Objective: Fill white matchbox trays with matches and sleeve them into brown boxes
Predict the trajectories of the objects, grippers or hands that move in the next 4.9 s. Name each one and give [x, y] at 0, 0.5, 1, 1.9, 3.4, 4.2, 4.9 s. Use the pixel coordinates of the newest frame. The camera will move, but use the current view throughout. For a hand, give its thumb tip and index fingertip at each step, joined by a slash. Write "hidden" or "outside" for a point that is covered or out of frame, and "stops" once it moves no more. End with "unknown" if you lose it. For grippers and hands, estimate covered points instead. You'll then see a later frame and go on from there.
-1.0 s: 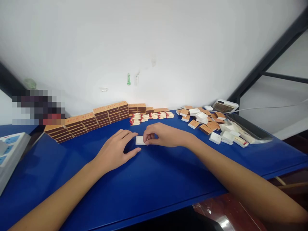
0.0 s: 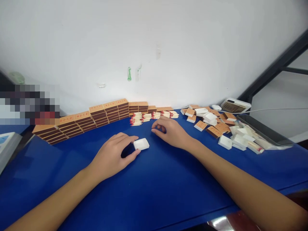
right hand: [154, 130]/[153, 130] [148, 122]/[146, 123] [150, 122]/[150, 123] [153, 126]/[154, 127] [152, 123]/[152, 125] [151, 124]/[151, 126] [150, 125]/[151, 126]

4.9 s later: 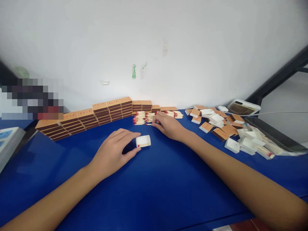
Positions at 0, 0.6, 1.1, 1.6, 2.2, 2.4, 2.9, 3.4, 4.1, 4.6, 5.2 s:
small bunch of red-tipped matches: [151, 124] [151, 125] [152, 126] [152, 127] [151, 128] [152, 128] [141, 140] [141, 142] [142, 142] stops
small bunch of red-tipped matches: hidden hidden hidden hidden hidden hidden [164, 122] [164, 122] [163, 122] [152, 123] [150, 123]
left hand: [139, 146]/[142, 136] [139, 147]/[142, 136] [139, 146]/[141, 136] [138, 145]/[140, 132] [138, 145]/[140, 133] [138, 145]/[139, 132] [137, 144]/[138, 131] [138, 145]/[139, 133] [138, 145]/[140, 135] stops
right hand: [153, 123]/[154, 125] [155, 124]/[155, 125] [155, 124]/[155, 125] [154, 123]/[154, 124] [155, 126]/[155, 128] [156, 126]/[156, 129] [145, 136]/[146, 137] [144, 139]/[146, 140] [166, 121]/[167, 124] [155, 122]/[154, 123] [154, 121]/[154, 123]

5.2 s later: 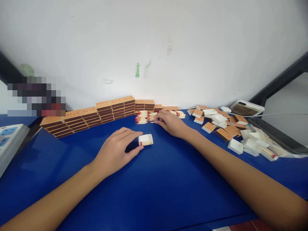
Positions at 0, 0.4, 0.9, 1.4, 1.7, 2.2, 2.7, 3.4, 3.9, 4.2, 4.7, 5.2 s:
small bunch of red-tipped matches: [153, 122] [153, 125] [143, 139] hidden hidden hidden hidden hidden hidden hidden hidden hidden
small bunch of red-tipped matches: hidden hidden hidden hidden [154, 121] [156, 122] [155, 123] [156, 124] [152, 130] [146, 140] hidden hidden
right hand: [156, 121]/[156, 123] [155, 124]/[156, 126] [146, 137]/[147, 138] [156, 120]/[156, 121] [158, 120]/[157, 122] [160, 121]/[159, 123] [159, 122]/[159, 123] [158, 123]/[159, 125] [156, 127]/[157, 132] [152, 136]/[149, 139] [156, 124]/[155, 124] [156, 121]/[156, 123]

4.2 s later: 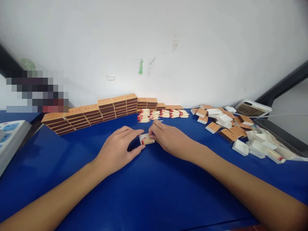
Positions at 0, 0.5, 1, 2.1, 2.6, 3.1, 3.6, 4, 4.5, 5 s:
small bunch of red-tipped matches: hidden hidden [156, 121] [156, 122] [154, 123] [146, 137] hidden hidden hidden hidden
right hand: [154, 135]/[152, 138] [159, 123]/[158, 123] [159, 120]/[158, 122] [160, 122]/[163, 122] [158, 122]/[159, 124] [149, 135]/[150, 137] [148, 126]/[144, 124] [149, 125]/[149, 127] stops

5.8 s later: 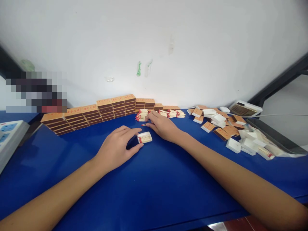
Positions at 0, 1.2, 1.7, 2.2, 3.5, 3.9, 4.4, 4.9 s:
small bunch of red-tipped matches: [144, 124] [142, 135] hidden hidden hidden hidden hidden hidden
small bunch of red-tipped matches: hidden hidden [151, 118] [154, 119] [145, 137] [144, 140] hidden hidden
right hand: [147, 123]/[147, 123] [143, 131]/[144, 132] [155, 119]/[155, 120] [158, 117]/[159, 120] [152, 136]/[150, 139] [149, 139]/[149, 141] [157, 120]/[157, 119] [160, 121]/[161, 123]

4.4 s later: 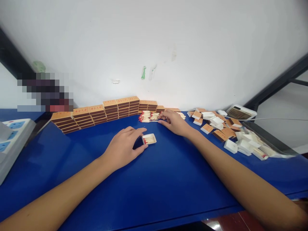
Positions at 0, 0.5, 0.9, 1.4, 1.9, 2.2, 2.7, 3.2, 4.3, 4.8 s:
small bunch of red-tipped matches: [156, 121] [158, 123] [161, 125] [163, 126] [161, 128] [161, 129] [161, 129] [149, 138] hidden hidden
right hand: [160, 121]/[159, 120] [162, 122]/[163, 124] [165, 123]/[167, 126] [164, 123]/[167, 126] [164, 125]/[165, 129] [162, 129]/[163, 129] [162, 127]/[163, 129] [152, 136]/[153, 138] [162, 121]/[162, 122] [162, 121]/[163, 123]

